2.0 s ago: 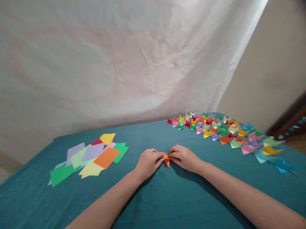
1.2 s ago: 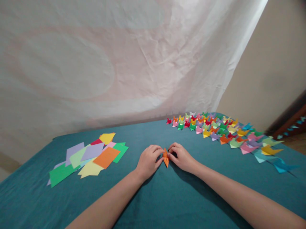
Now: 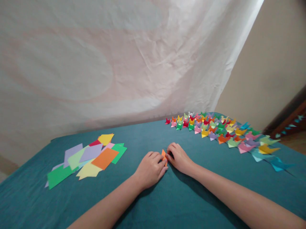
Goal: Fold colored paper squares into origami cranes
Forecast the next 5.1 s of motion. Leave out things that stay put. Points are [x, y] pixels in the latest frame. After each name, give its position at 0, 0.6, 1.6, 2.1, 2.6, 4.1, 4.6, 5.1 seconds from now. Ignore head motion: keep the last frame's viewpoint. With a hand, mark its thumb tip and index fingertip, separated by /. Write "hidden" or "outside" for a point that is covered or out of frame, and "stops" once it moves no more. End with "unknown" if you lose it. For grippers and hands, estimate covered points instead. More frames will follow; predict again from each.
left hand: [168, 168]/[168, 162] [169, 171]/[168, 163] [169, 179]/[168, 169] [169, 179]/[167, 169] [169, 178]/[167, 166] [164, 165]/[164, 158] [166, 167]/[167, 157] [168, 170]/[169, 158]
right hand: [167, 154]/[168, 155] [169, 159]/[162, 158] [168, 156]/[162, 153] [171, 163]/[164, 157] [171, 164]/[165, 157] [171, 165]/[168, 163] stops

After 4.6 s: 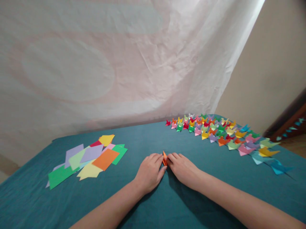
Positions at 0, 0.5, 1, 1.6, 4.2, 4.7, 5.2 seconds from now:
left hand: [166, 168]/[167, 159] [168, 171]/[170, 159] [169, 172]/[170, 160] [169, 173]/[169, 162] [171, 180]/[169, 169] [170, 179]/[169, 169] [168, 176]/[168, 166]
right hand: [171, 166]/[168, 164] [171, 165]/[167, 163] [172, 164]/[169, 162] [171, 163]/[165, 156] unknown

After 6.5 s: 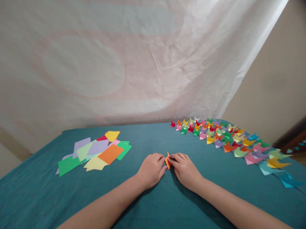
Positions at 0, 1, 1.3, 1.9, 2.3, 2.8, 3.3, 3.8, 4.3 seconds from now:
left hand: [167, 168]/[167, 160] [169, 171]/[172, 161] [170, 172]/[173, 161] [170, 171]/[174, 162] [170, 172]/[173, 162] [170, 171]/[172, 164] [168, 168]/[168, 167] [168, 164]/[169, 164] [167, 158]/[169, 159]
right hand: [174, 166]/[166, 162] [175, 166]/[166, 162] [175, 166]/[166, 161] [175, 165]/[167, 163] [178, 164]/[171, 164] [176, 165]/[168, 163] [177, 167]/[168, 164] [184, 167]/[169, 164] [186, 167]/[171, 161]

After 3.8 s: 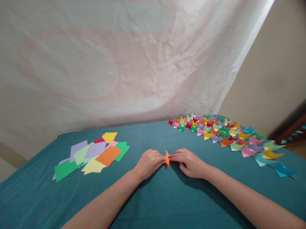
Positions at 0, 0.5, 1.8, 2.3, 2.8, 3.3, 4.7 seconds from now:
left hand: [166, 163]/[167, 162] [165, 156]/[167, 158] [171, 170]/[170, 160] [172, 174]/[169, 157] [172, 175]/[168, 158] [172, 173]/[169, 158] [170, 170]/[170, 160]
right hand: [182, 164]/[167, 162] [184, 164]/[169, 159] [176, 162]/[165, 158] [175, 163]/[166, 158] [175, 163]/[166, 158] [175, 165]/[166, 160] [177, 160]/[166, 157]

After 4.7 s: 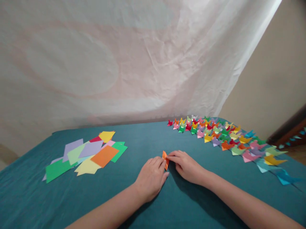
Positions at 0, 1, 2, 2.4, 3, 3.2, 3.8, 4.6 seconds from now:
right hand: [176, 163]/[165, 159] [167, 151]/[166, 152] [167, 153]/[168, 156] stops

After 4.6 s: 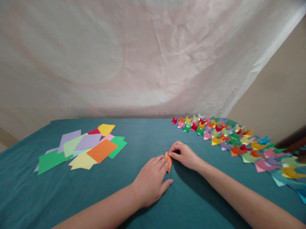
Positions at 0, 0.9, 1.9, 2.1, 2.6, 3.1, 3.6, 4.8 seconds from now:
right hand: [170, 153]/[170, 155] [170, 153]/[170, 155] [169, 153]/[169, 155] [169, 152]/[169, 154] [168, 151]/[169, 152] [168, 152]/[169, 153] [169, 155]/[170, 152] [180, 167]/[170, 164]

